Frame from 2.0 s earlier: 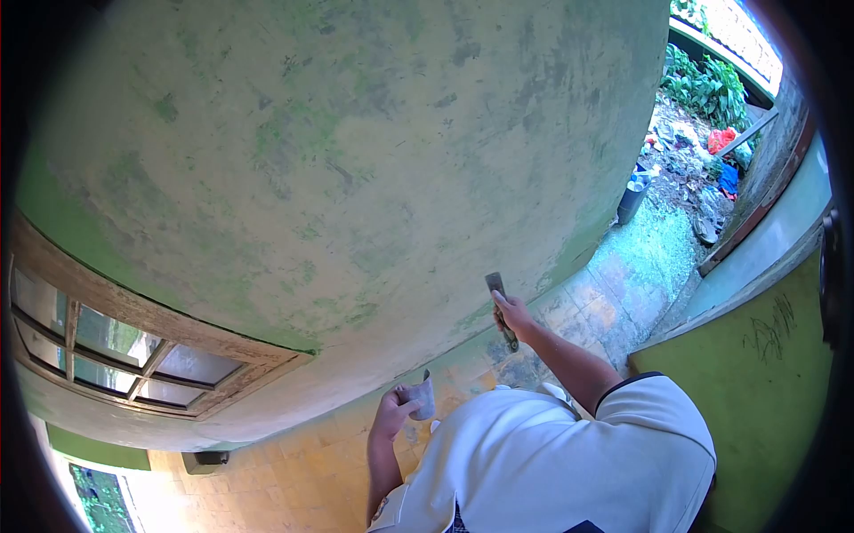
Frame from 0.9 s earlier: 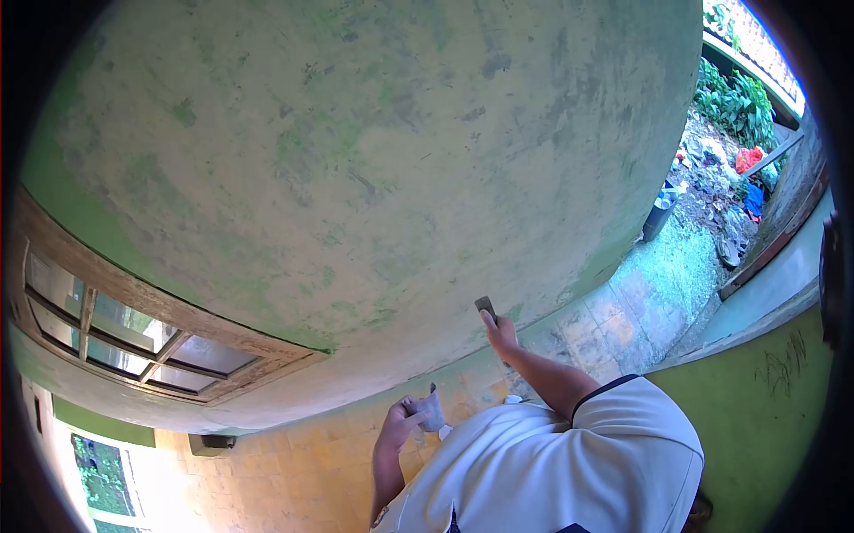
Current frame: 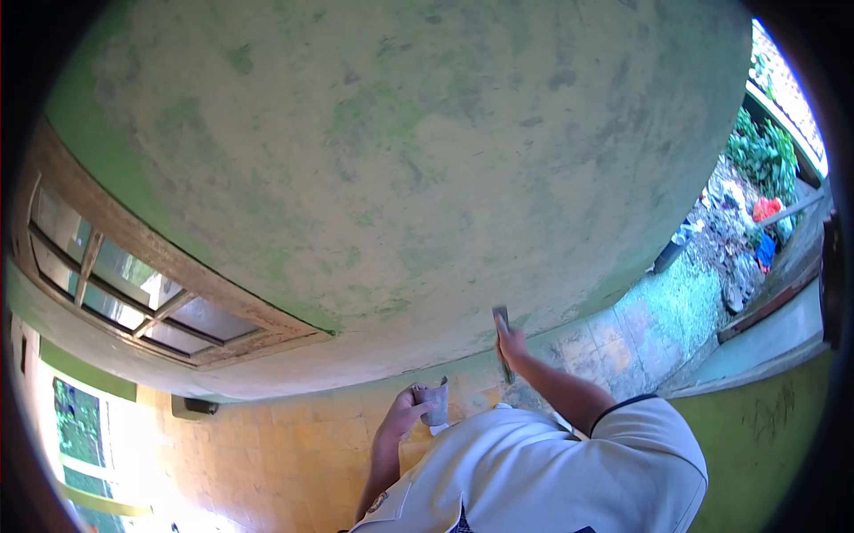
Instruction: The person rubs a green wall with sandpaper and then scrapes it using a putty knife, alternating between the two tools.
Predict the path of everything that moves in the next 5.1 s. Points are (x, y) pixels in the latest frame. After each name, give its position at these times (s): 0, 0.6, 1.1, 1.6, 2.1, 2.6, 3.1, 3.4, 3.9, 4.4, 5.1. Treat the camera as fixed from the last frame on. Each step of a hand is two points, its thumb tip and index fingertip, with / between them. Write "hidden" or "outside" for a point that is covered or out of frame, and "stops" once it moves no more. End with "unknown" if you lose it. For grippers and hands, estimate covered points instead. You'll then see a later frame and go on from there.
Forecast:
putty knife: (504, 345) (498, 380) (470, 383) (445, 379) (410, 394) (376, 394) (347, 408) (345, 407) (346, 404) (350, 394) (334, 358)
curled piece of sandpaper: (434, 405) (421, 405) (383, 408) (361, 404) (350, 407) (339, 409) (328, 411) (328, 411) (322, 401) (327, 401) (320, 403)
left hand: (434, 405)/(429, 392) (420, 390)/(423, 389) (385, 396)/(386, 393) (364, 396)/(359, 397) (352, 400)/(353, 394) (338, 401)/(346, 393) (332, 400)/(339, 397) (332, 397)/(339, 391) (318, 388)/(332, 385) (328, 396)/(336, 390) (319, 399)/(326, 393)
right hand: (498, 317)/(499, 344) (489, 372)/(493, 385) (462, 377)/(465, 389) (437, 372)/(439, 381) (406, 412)/(408, 404) (377, 412)/(375, 402) (355, 425)/(348, 416) (353, 425)/(345, 416) (358, 426)/(350, 416) (352, 406)/(350, 401) (325, 345)/(327, 349)

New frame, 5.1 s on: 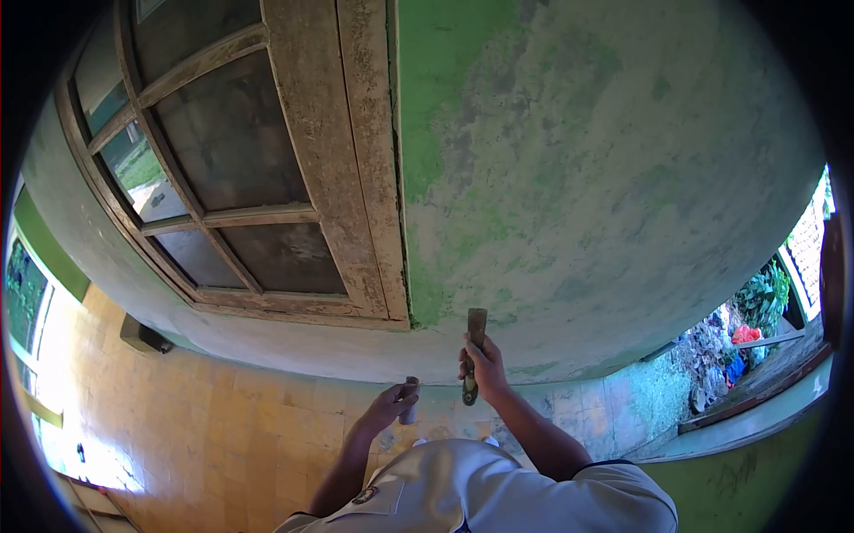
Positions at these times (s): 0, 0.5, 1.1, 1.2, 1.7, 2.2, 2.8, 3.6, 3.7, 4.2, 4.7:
putty knife: (474, 356) (495, 295) (493, 301) (496, 293) (485, 318) (495, 305) (446, 393) (424, 394) (425, 394) (434, 397) (433, 397)
curled piece of sandpaper: (408, 401) (409, 398) (405, 402) (406, 402) (404, 400) (408, 402) (415, 410) (435, 380) (433, 379) (411, 372) (409, 377)
left hand: (415, 396)/(415, 391) (413, 393)/(416, 387) (407, 394)/(410, 389) (409, 395)/(412, 390) (405, 394)/(409, 389) (408, 395)/(412, 390) (412, 394)/(419, 399) (420, 370)/(435, 374) (418, 370)/(433, 373) (401, 365)/(412, 370) (405, 375)/(410, 373)
right hand: (470, 341)/(463, 344) (493, 273)/(486, 282) (490, 271)/(483, 285) (496, 263)/(489, 277) (485, 293)/(480, 307) (494, 275)/(488, 291) (437, 378)/(433, 390) (431, 413)/(424, 408) (432, 413)/(425, 408) (435, 411)/(432, 409) (434, 412)/(432, 410)

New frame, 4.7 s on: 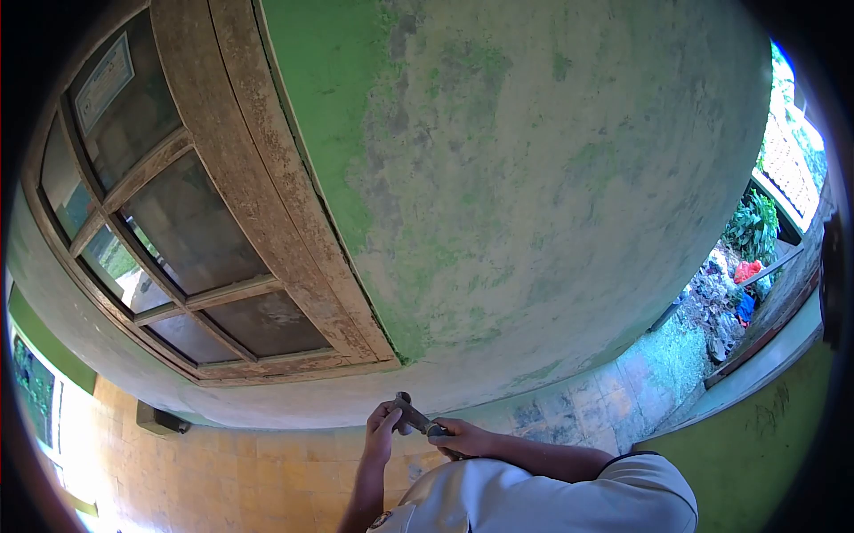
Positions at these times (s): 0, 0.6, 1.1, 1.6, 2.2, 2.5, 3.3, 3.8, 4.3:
putty knife: (427, 425) (425, 426) (431, 427) (477, 392) (501, 364) (506, 352) (511, 344) (516, 348) (519, 353)
curled piece of sandpaper: (402, 412) (394, 419) (397, 420) (406, 428) (409, 445) (405, 445) (407, 440) (414, 438) (414, 442)
left hand: (397, 410)/(402, 407) (386, 416)/(393, 408) (391, 416)/(396, 411) (395, 419)/(395, 418) (403, 432)/(399, 429) (398, 432)/(394, 429) (401, 427)/(397, 424) stops
right hand: (431, 439)/(430, 438) (430, 442)/(433, 442) (435, 442)/(434, 440) (470, 390)/(465, 394) (494, 341)/(492, 359) (503, 324)/(500, 347) (509, 314)/(505, 340) (515, 312)/(513, 339) (513, 323)/(513, 348)

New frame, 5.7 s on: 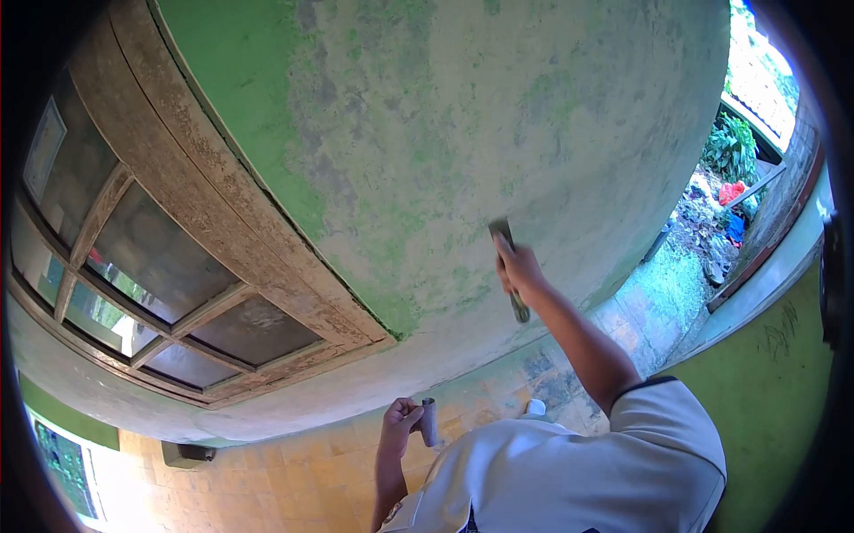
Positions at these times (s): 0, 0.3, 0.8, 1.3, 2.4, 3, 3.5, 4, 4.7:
putty knife: (510, 270) (520, 291) (515, 305) (513, 318) (554, 358) (598, 300) (651, 129) (649, 90) (645, 91)
curled piece of sandpaper: (428, 422) (432, 422) (430, 422) (433, 421) (529, 366) (578, 345) (524, 315) (500, 286) (484, 265)
left hand: (420, 408)/(416, 407) (424, 408)/(419, 407) (423, 409)/(417, 406) (424, 407)/(420, 401) (521, 347)/(522, 351) (568, 331)/(567, 330) (505, 288)/(511, 308) (471, 255)/(481, 287) (448, 238)/(461, 268)
right hand: (496, 242)/(503, 270) (508, 258)/(514, 287) (500, 271)/(508, 299) (505, 285)/(508, 313) (577, 367)/(558, 347) (599, 292)/(596, 289) (670, 122)/(662, 125) (699, 91)/(684, 94) (694, 90)/(679, 92)

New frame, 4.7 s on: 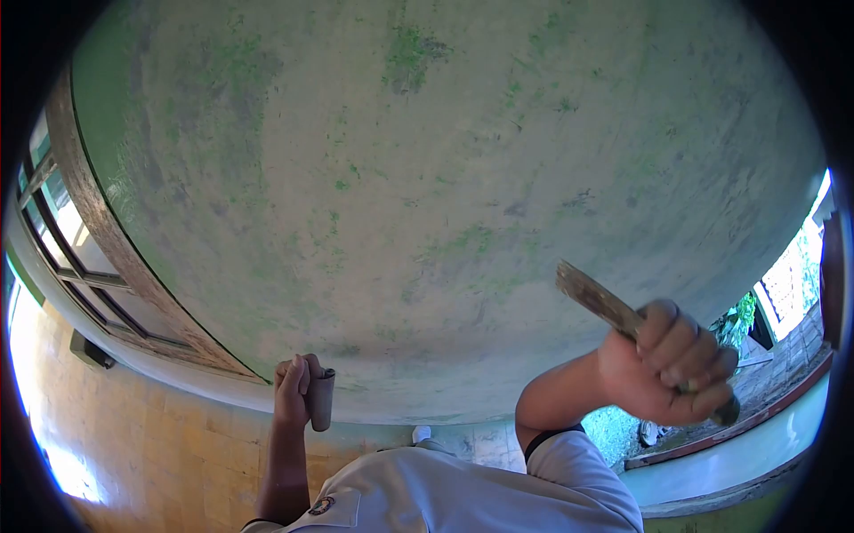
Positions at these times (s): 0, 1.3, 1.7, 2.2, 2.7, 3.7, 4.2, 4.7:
putty knife: (646, 336) (618, 325) (609, 344) (582, 295) (592, 347) (617, 346) (577, 293) (416, 417)
curled piece of sandpaper: (322, 400) (318, 397) (318, 397) (320, 398) (318, 402) (320, 403) (320, 407) (336, 414)
left hand: (296, 354)/(299, 389) (293, 352)/(296, 387) (295, 352)/(296, 387) (298, 354)/(299, 389) (297, 359)/(300, 392) (299, 359)/(300, 393) (301, 363)/(302, 396) (324, 374)/(327, 387)
right hand: (723, 386)/(698, 373) (708, 372)/(681, 353) (696, 390)/(670, 381) (687, 331)/(644, 318) (696, 420)/(667, 398) (708, 427)/(689, 389) (681, 356)/(629, 329) (413, 431)/(423, 426)

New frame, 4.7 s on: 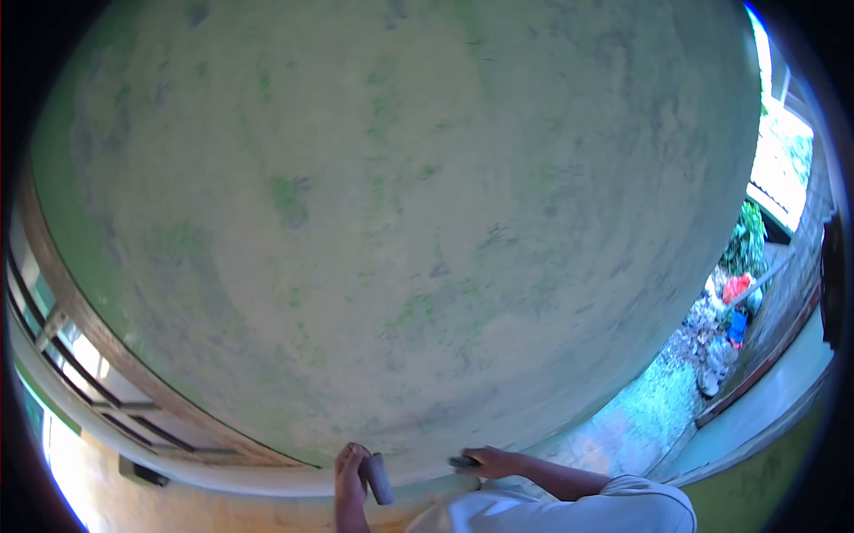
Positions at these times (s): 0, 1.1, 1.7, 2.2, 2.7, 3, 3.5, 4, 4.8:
putty knife: (458, 461) (558, 426) (542, 456) (484, 472) (378, 493) (358, 501) (331, 490) (331, 486) (347, 495)
curled piece of sandpaper: (378, 478) (570, 452) (564, 460) (530, 462) (533, 451) (531, 448) (520, 454) (509, 457) (515, 462)
left hand: (357, 447)/(363, 458) (573, 416)/(579, 423) (554, 445)/(559, 451) (497, 461)/(501, 460) (370, 484)/(385, 489) (346, 490)/(365, 500) (320, 474)/(339, 492) (324, 470)/(342, 490) (344, 480)/(361, 499)
right hand: (458, 474)/(468, 467) (583, 437)/(582, 428) (563, 452)/(557, 451) (532, 446)/(531, 448) (525, 450)/(530, 449) (526, 450)/(531, 446) (512, 459)/(519, 456) (504, 456)/(511, 453) (509, 466)/(517, 463)

